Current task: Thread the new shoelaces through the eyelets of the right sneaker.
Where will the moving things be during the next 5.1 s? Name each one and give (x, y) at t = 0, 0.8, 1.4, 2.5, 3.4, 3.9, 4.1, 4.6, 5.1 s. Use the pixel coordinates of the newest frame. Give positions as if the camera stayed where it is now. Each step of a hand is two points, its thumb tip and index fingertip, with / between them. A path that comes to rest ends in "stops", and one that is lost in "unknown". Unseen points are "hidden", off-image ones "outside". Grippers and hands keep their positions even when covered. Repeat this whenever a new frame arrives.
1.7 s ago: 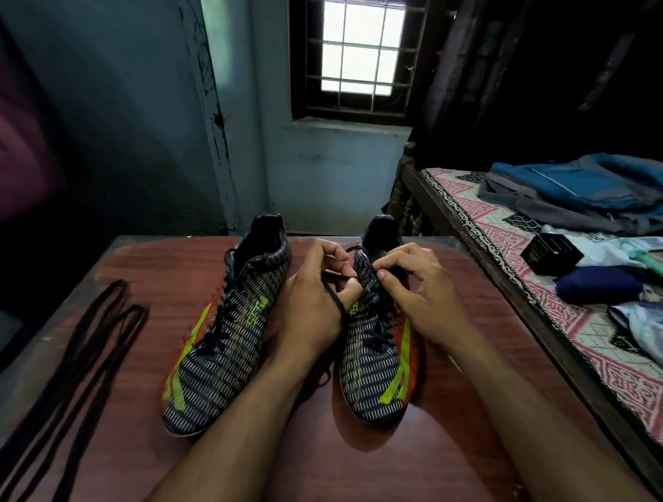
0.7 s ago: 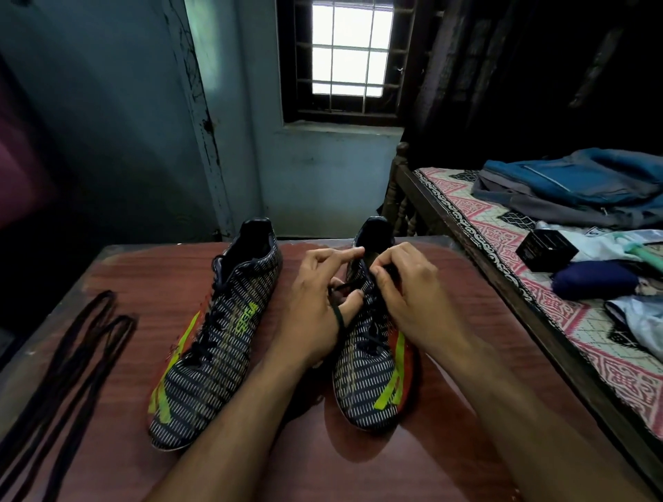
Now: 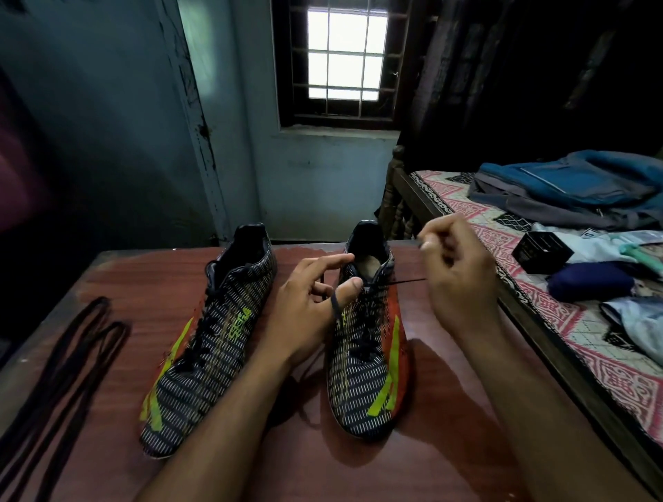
black shoelace: (371, 288) (390, 274) (379, 280) (376, 281) (384, 277) (390, 271) (389, 272) (393, 269) (385, 262)
left hand: (359, 280)/(356, 254) (341, 291)/(353, 255) (354, 288)/(359, 281) (356, 290)/(359, 283) (358, 293)/(360, 255) (354, 299)/(361, 258) (346, 293)/(356, 266) (345, 288)/(354, 256) (323, 288)/(328, 286)
right hand: (428, 235)/(420, 241) (500, 219)/(489, 231) (374, 292)/(395, 260) (385, 286)/(390, 269) (403, 261)/(402, 274) (426, 236)/(419, 260) (421, 237)/(412, 258) (440, 231)/(435, 264) (433, 234)/(429, 265)

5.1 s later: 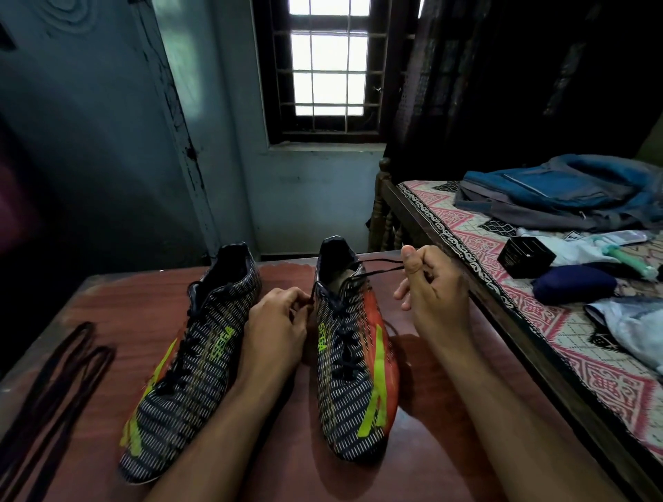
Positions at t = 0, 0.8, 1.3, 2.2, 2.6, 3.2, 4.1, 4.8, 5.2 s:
black patterned sneaker with neon stripes: (350, 354) (354, 357) (358, 370) (356, 358) (359, 367) (354, 363) (351, 376) stops
black shoelace: (365, 275) (361, 297) (367, 281) (361, 302) (354, 311) (348, 302) (341, 313) (339, 308) (346, 301)
left hand: (307, 303)/(312, 301) (318, 287)/(322, 296) (378, 314)/(371, 283) (334, 305)/(341, 268) (373, 315)/(372, 281) (316, 286)/(329, 285) (332, 306)/(338, 307) (332, 294)/(338, 295) (300, 264)/(320, 282)
right hand: (408, 246)/(407, 277) (419, 242)/(427, 288) (377, 257)/(373, 273) (388, 255)/(386, 259) (352, 273)/(368, 259) (360, 302)/(348, 285) (347, 314)/(341, 296) (346, 309)/(350, 305) (411, 260)/(401, 262)

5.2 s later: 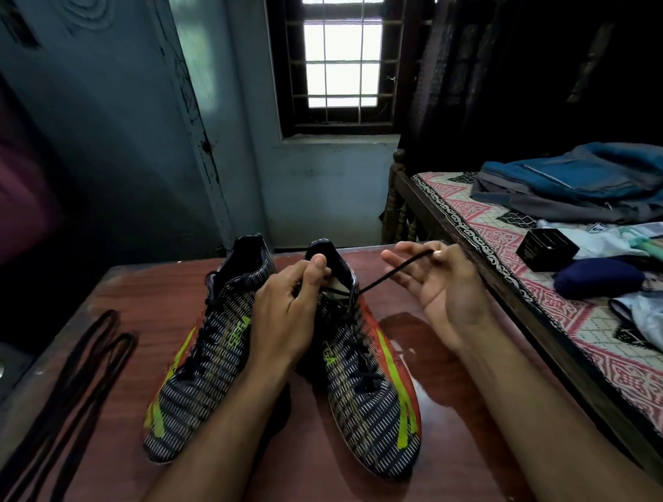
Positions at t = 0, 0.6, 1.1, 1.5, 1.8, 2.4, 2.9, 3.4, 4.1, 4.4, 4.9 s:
black patterned sneaker with neon stripes: (364, 362) (364, 362) (372, 356) (372, 358) (371, 355) (386, 380) (385, 362) (379, 359) (373, 363) (376, 363) (382, 363)
black shoelace: (360, 292) (363, 288) (368, 291) (357, 308) (362, 305) (325, 324) (367, 317) (357, 291) (337, 303) stops
left hand: (315, 254)/(335, 272) (301, 256)/(329, 266) (320, 278)/(335, 274) (339, 275)/(348, 263) (319, 295)/(324, 286) (301, 325)/(307, 317) (317, 299)/(331, 284) (335, 308)/(337, 277) (329, 308)/(329, 292) (331, 309)/(324, 302) (332, 311)/(328, 305)
right hand: (427, 251)/(416, 253) (429, 240)/(423, 251) (436, 237)/(433, 248) (373, 274)/(369, 255) (363, 271)/(369, 274) (335, 313)/(319, 282) (366, 276)/(353, 248) (360, 280)/(362, 273) (343, 294)/(339, 295) (343, 301)/(336, 297) (348, 304)/(349, 312)

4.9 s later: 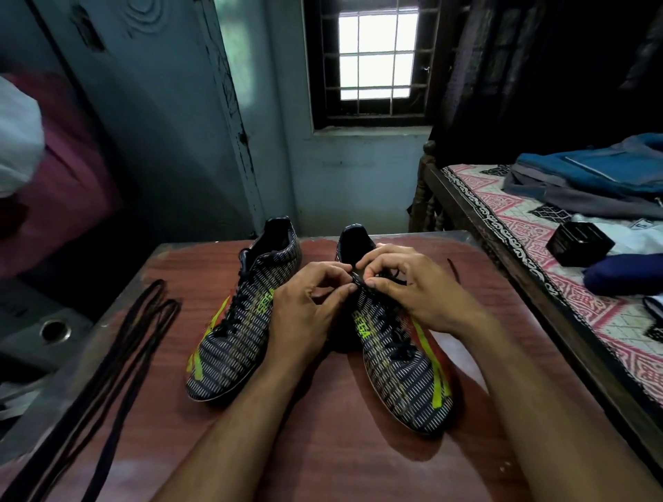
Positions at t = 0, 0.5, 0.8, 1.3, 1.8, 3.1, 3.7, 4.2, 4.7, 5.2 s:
black patterned sneaker with neon stripes: (394, 336) (396, 339) (391, 335) (382, 330) (381, 328) (368, 332) (366, 339) (360, 357) (367, 337) (374, 349)
black shoelace: (359, 282) (364, 283) (358, 277) (366, 282) (340, 287) (362, 284) (363, 295) (374, 286) (368, 220) (373, 225)
left hand: (350, 287)/(347, 281) (360, 292)/(355, 281) (347, 282)/(344, 281) (348, 278)/(345, 269) (291, 269)/(289, 276) (333, 271)/(335, 278) (353, 277)/(352, 299) (384, 306)/(369, 287) (341, 269)/(351, 260) (346, 270)/(349, 278)
right hand: (365, 281)/(366, 288) (369, 280)/(361, 279) (365, 282)/(362, 274) (355, 294)/(366, 246) (354, 292)/(374, 236) (387, 264)/(390, 268) (367, 288)/(375, 310) (360, 263)/(351, 287) (368, 139)/(361, 156) (382, 125)/(382, 141)

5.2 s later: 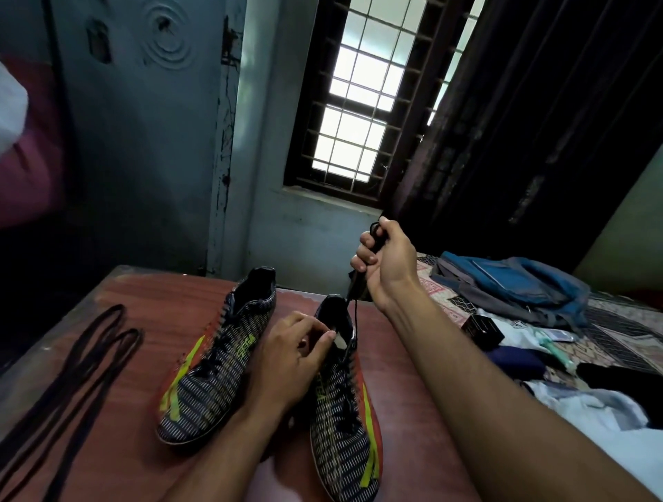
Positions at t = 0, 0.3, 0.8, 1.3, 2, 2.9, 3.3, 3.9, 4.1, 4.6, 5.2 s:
black patterned sneaker with neon stripes: (344, 404) (345, 410) (345, 410) (345, 411) (345, 411) (342, 401) (346, 406) (347, 410) (345, 412) (337, 407) (335, 416)
black patterned sneaker with neon stripes: (218, 358) (218, 358) (218, 358) (218, 358) (218, 358) (268, 435) (266, 421) (259, 422) (263, 420) (269, 422) (276, 418)
black shoelace: (354, 295) (346, 304) (341, 356) (339, 354) (342, 367) (345, 383) stops
left hand: (331, 330)/(328, 336) (334, 337)/(325, 342) (330, 334)/(327, 334) (319, 330)/(326, 329) (318, 327)/(326, 333) (332, 370)/(304, 323) (331, 336)/(337, 329) (321, 340)/(329, 335) (316, 323)/(332, 309) (290, 375)/(289, 342) (288, 354)/(279, 310)
right hand: (378, 223)/(378, 236) (346, 268)/(347, 281) (328, 326)/(328, 327) (338, 332)/(336, 321) (350, 321)/(342, 322) (338, 418)/(355, 375) (336, 419)/(351, 380) (332, 399)/(350, 330) (332, 391)/(349, 329) (325, 426)/(350, 369) (335, 443)/(344, 384)

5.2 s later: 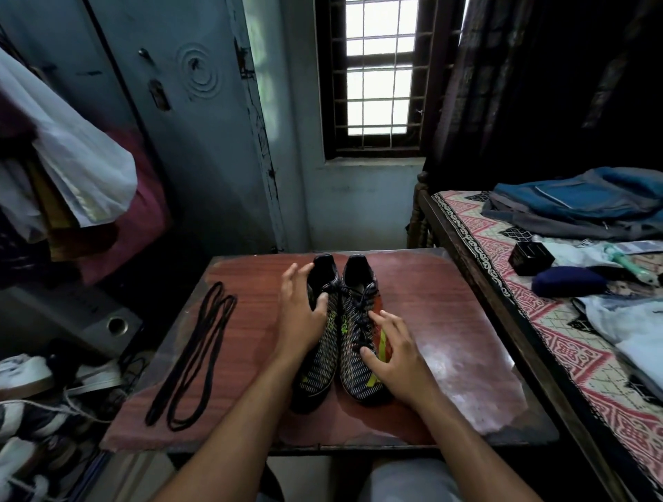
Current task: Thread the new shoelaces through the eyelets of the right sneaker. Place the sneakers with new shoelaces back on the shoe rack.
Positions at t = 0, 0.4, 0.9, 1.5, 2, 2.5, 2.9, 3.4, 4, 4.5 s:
black patterned sneaker with neon stripes: (362, 331) (353, 341) (398, 331) (390, 291) (368, 235) (367, 243) (372, 255) (368, 262) (258, 127) (31, 177)
black patterned sneaker with neon stripes: (322, 336) (303, 315) (385, 280) (352, 294) (337, 242) (335, 254) (336, 271) (331, 299) (203, 157) outside
left hand: (324, 295)/(312, 267) (377, 324)/(340, 273) (368, 316)/(418, 285) (339, 305)/(344, 287) (335, 261)/(338, 230) (345, 248)/(333, 253) (337, 283)/(333, 262) (330, 312)/(304, 293) (201, 140)/(176, 136) outside
right hand: (360, 347)/(369, 311) (367, 357)/(361, 341) (413, 314)/(430, 296) (388, 292)/(408, 291) (365, 255)/(380, 234) (362, 267)/(376, 245) (365, 284)/(378, 258) (360, 287)/(383, 271) (252, 148)/(278, 144) (18, 206)/(65, 186)

